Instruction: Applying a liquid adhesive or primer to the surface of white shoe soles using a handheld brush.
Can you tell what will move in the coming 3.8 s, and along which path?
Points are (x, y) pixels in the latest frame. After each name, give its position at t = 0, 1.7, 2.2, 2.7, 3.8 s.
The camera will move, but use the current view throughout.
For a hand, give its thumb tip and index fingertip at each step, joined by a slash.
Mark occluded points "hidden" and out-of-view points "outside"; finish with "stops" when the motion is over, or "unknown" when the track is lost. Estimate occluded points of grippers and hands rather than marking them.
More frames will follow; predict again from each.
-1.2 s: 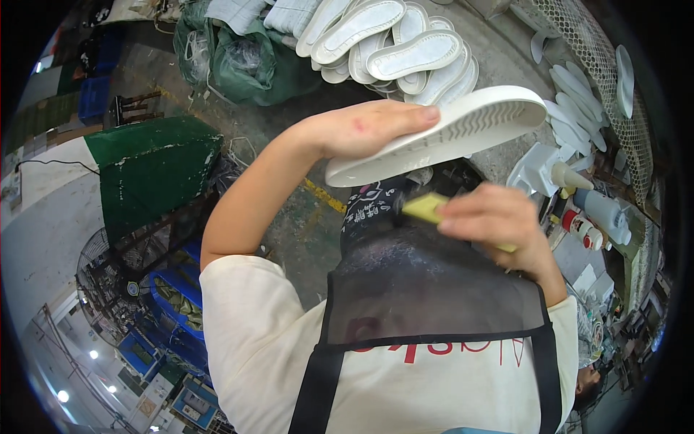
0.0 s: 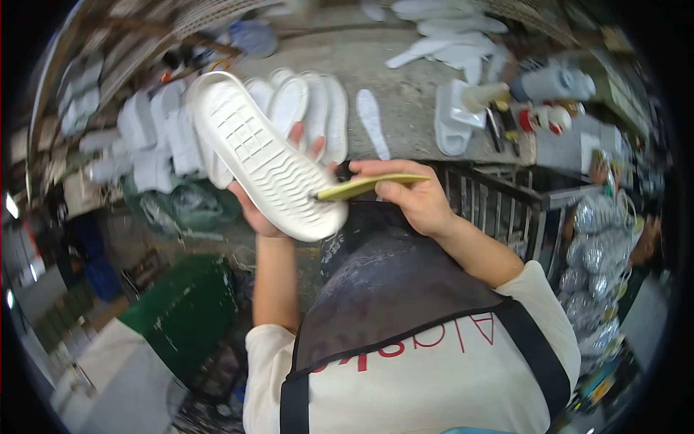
white shoe sole: (266, 157) (306, 175) (290, 217) (280, 237) (266, 180)
yellow-handled brush: (367, 184) (320, 262) (334, 244) (347, 248) (391, 119)
left hand: (221, 182)/(260, 132) (263, 166)/(311, 160) (246, 212)/(287, 200) (234, 245)/(278, 227) (236, 175)/(270, 156)
right hand: (397, 167)/(388, 147) (347, 257)/(323, 268) (362, 259)/(339, 260) (388, 263)/(365, 271) (392, 117)/(395, 112)

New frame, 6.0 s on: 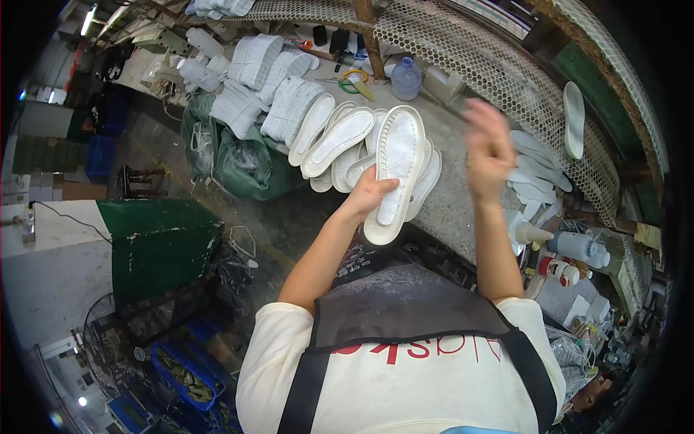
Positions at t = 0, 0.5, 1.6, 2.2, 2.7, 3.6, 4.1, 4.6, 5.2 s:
white shoe sole: (395, 174) (379, 223) hidden (362, 140) stops
white shoe sole: (574, 119) (574, 119) (566, 124) (437, 227) (415, 193) (323, 256) (357, 266) (448, 213) (445, 205)
yellow-handled brush: (425, 162) (416, 172) (499, 270) (485, 264) (426, 265) (348, 281) (415, 298) (442, 276) (485, 265)
thin white insole insert: (397, 165) (381, 217) hidden (360, 140) stops
left hand: (398, 180)/(402, 166) (381, 227)/(385, 200) (550, 101)/(545, 85) (393, 220)/(411, 211) (367, 179)/(419, 167) (333, 229)/(358, 225) (333, 236)/(357, 242) (376, 184)/(414, 177) (393, 186)/(422, 186)
right hand: (485, 134)/(473, 114) (410, 189)/(399, 178) (500, 269)/(502, 262) (485, 265)/(486, 259) (432, 269)/(431, 254) (355, 313)/(337, 306) (417, 319)/(405, 313) (461, 277)/(464, 263) (488, 267)/(489, 258)

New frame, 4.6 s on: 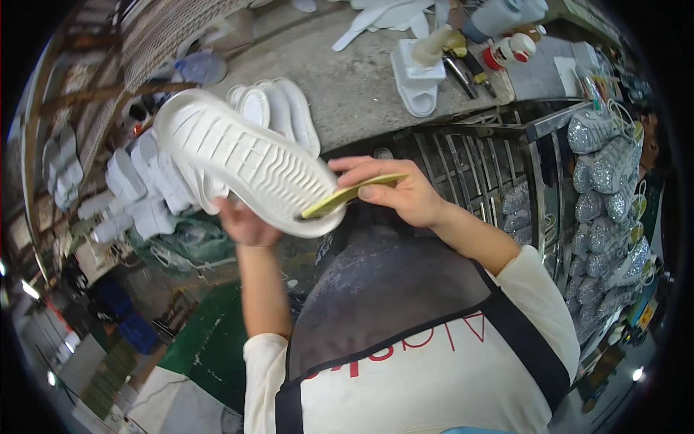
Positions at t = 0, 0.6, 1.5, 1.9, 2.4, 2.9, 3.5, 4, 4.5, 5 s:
white shoe sole: (249, 163) (270, 150) (246, 223) (239, 262) (270, 263) (248, 185) (249, 274) (233, 225) (216, 241) (207, 267)
yellow-handled brush: (349, 193) (426, 116) (260, 275) (277, 274) (298, 253) hidden hidden (302, 19) (227, 164) (199, 285)
thin white insole insert: hidden hidden hidden hidden hidden outside (443, 11) outside (211, 273) (220, 307)
left hand: (208, 198)/(243, 145) (245, 167)/(273, 132) (214, 222)/(248, 206) (214, 278)/(246, 242) (227, 274)/(271, 241) (211, 200)/(242, 163) (230, 290)/(234, 259) (206, 245)/(217, 209) (187, 270)/(198, 220) (186, 284)/(189, 248)
right hand: (372, 173)/(359, 158) (431, 114)/(425, 105) (286, 279)/(267, 287) (313, 296)/(285, 306) (320, 252)/(298, 266) (306, 187)/(306, 185) (427, 25)/(428, 28) (321, 34)/(303, 27) (199, 245)/(176, 254) (209, 303)/(210, 291)

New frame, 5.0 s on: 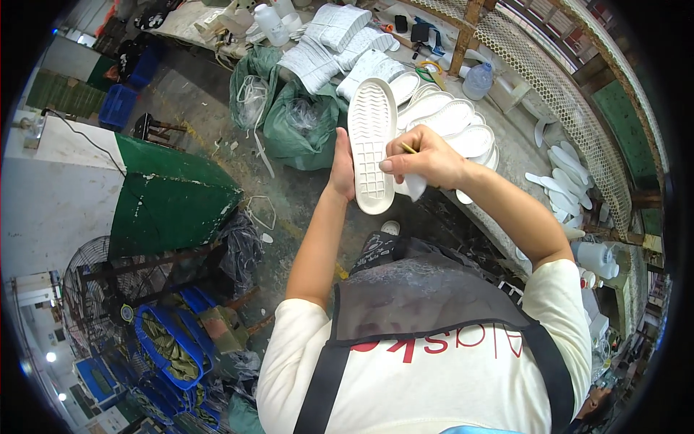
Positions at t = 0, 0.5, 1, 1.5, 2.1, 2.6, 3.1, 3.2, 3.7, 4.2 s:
white shoe sole: (373, 146) (383, 145) (396, 186) (361, 178) (367, 170) (385, 188) (377, 184) (389, 158) (424, 103) hidden
yellow-handled brush: (409, 149) (414, 125) (423, 164) (546, 246) (530, 253) hidden hidden hidden hidden hidden
thin white insole insert: (413, 181) (381, 136) (399, 180) (373, 173) (385, 166) (396, 181) (382, 178) (392, 153) (425, 99) hidden
translucent glue bottle: (573, 232) (573, 232) (573, 232) (573, 232) (567, 242) (533, 254) (536, 252) (536, 252) (536, 252) hidden
left hand: (338, 126)/(386, 122) (382, 146)/(389, 133) (400, 190)/(405, 177) (343, 151)/(364, 160) (351, 147)/(370, 149) (361, 167)/(390, 169) (364, 161)/(369, 164) (378, 135)/(381, 139) (418, 81)/(404, 85) (254, 257)/(261, 258)
right hand: (393, 166)/(413, 164) (401, 125)/(394, 107) (434, 153)/(425, 145) (543, 243)/(544, 240) (570, 246)/(565, 252) (525, 256)/(528, 257) (506, 261)/(511, 272) (500, 254)/(504, 263) (477, 217)/(484, 220) (396, 142)/(394, 141)

